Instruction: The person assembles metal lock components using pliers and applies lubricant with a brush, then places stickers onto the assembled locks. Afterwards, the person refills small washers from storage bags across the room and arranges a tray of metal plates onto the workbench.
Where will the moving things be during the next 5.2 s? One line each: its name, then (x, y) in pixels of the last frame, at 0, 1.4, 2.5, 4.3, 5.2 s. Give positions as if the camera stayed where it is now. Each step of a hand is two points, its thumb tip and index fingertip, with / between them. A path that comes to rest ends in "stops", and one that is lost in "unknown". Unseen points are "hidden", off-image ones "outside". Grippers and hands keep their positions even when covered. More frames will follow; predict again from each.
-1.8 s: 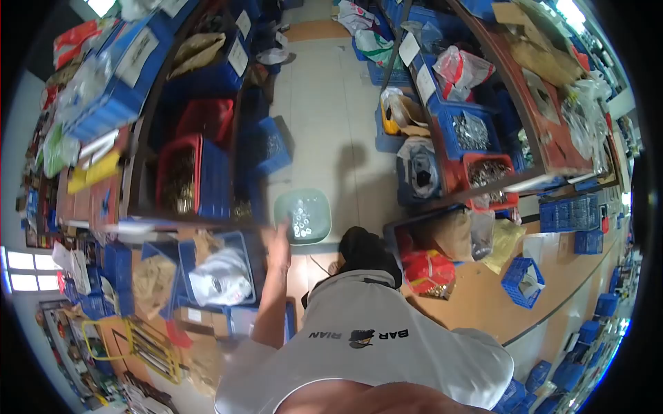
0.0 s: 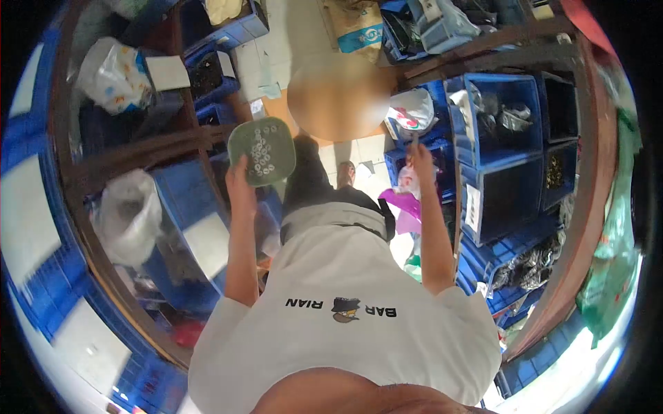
green plastic bowl of washers: (262, 151) (374, 10) (372, 13) (378, 14) (379, 11)
left hand: (243, 157)/(250, 151) outside/(371, 3) (368, 2)/(370, 5) (377, 4)/(375, 11) (377, 0)/(377, 6)
right hand: (410, 151)/(406, 157) (405, 47)/(402, 46) (413, 21)/(415, 20) stops

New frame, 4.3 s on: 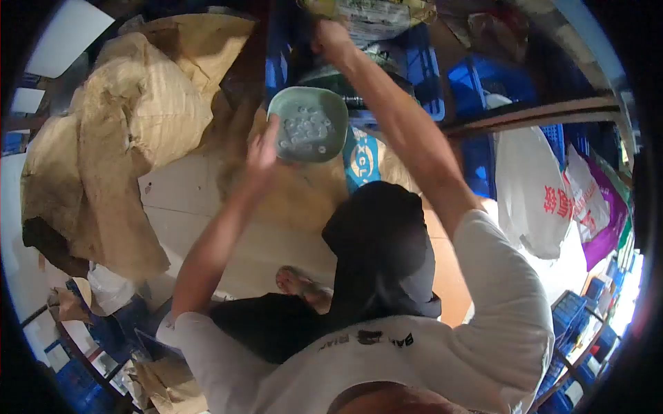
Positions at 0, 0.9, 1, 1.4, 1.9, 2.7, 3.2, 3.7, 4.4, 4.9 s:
green plastic bowl of washers: (308, 124) (296, 118) (282, 123) (309, 102) (326, 94) (369, 57) (369, 66) (368, 71) (372, 60) (371, 56)
yellow printed bag of washers: (373, 16) (367, 10) (366, 12) (370, 17) (367, 17) (367, 8) (364, 10) (365, 5) (361, 4) (354, 5)
left hand: (274, 116)/(289, 123) (261, 112)/(277, 116) (251, 123)/(266, 121) (274, 98)/(287, 101) (291, 84)/(303, 89) (349, 50)/(350, 55) (348, 69)/(350, 69) (345, 75)/(340, 76) (343, 48)/(353, 48) (337, 44)/(347, 45)
right hand: (318, 39)/(318, 39) (321, 35)/(321, 36) (307, 41)/(310, 37) (370, 34)/(373, 34) (392, 50)/(384, 55) (386, 32)/(383, 22) (383, 39)/(378, 34) (391, 23)/(380, 11) (370, 8)/(367, 1) (371, 21)/(370, 17)

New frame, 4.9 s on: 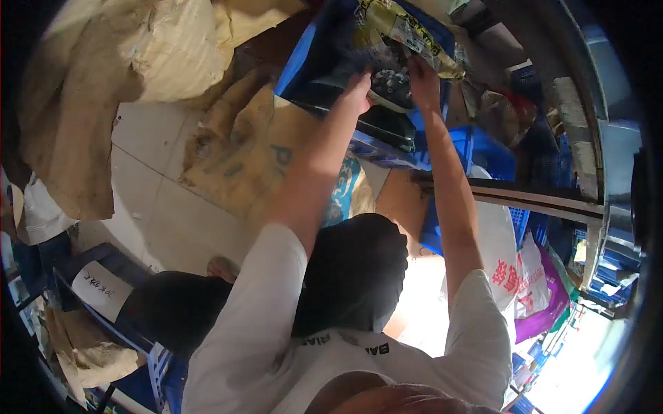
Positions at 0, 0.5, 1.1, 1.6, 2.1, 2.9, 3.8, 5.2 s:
green plastic bowl of washers: (392, 89) (393, 91) (393, 90) (392, 92) (392, 89) (371, 78) hidden hidden
small flat metal strip: hidden hidden hidden hidden hidden (462, 182) hidden outside
left hand: (368, 64)/(374, 69) (367, 64)/(377, 68) (375, 61)/(384, 67) (369, 63)/(381, 67) (370, 62)/(378, 68) (336, 53)/(352, 53) unknown
right hand: (411, 59)/(411, 55) (411, 38)/(413, 32) (406, 57)/(406, 56) (401, 37)/(405, 33) (402, 53)/(402, 50) (459, 200)/(441, 196) (479, 387)/(478, 375) outside

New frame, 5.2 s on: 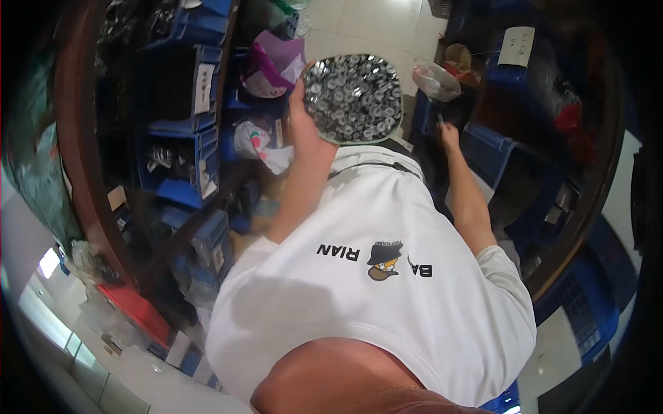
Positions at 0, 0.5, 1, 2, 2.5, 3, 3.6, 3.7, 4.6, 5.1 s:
green plastic bowl of washers: (353, 98) outside hidden hidden hidden hidden hidden hidden hidden hidden
right hand: (439, 122)/(435, 126) (440, 40)/(440, 46) outside unknown

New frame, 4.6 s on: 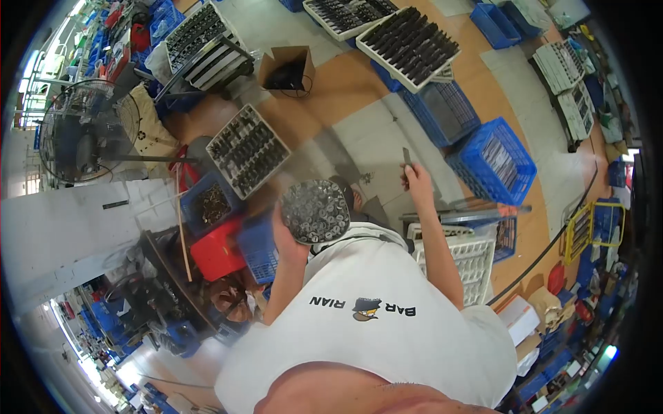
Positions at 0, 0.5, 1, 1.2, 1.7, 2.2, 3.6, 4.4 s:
green plastic bowl of washers: (315, 211) (310, 34) outside outside outside outside (126, 5) (112, 43)
small flat metal strip: (407, 157) (417, 120) (390, 26) outside hidden hidden outside hidden
left hand: (278, 203)/(293, 190) (277, 17)/(288, 11) outside outside outside outside (119, 8)/(118, 9) (107, 46)/(107, 47)
right hand: (406, 168)/(400, 167) (416, 123)/(417, 127) (404, 55)/(405, 60) outside outside outside outside (108, 38)/(109, 41)

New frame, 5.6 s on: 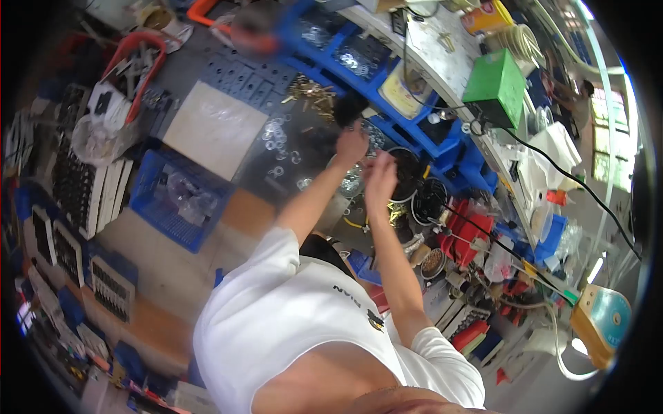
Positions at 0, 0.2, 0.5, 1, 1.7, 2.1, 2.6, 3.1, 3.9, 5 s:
left hand: (365, 131)/(358, 120) (360, 147)/(359, 142) (309, 211)/(307, 207) (224, 329)/(229, 324) (163, 329)/(165, 326) (145, 333)/(147, 331) (148, 351)/(151, 349) (145, 359)/(149, 355) (201, 376)/(204, 373) (325, 387)/(321, 383)
right hand: (385, 155)/(379, 153) (412, 124)/(427, 123) (433, 64)/(443, 65) (433, 52)/(453, 51) (175, 275)/(173, 267) (137, 273)/(137, 269) (107, 286)/(109, 284) (114, 295)/(116, 292) (142, 326)/(143, 322) (306, 402)/(305, 402)

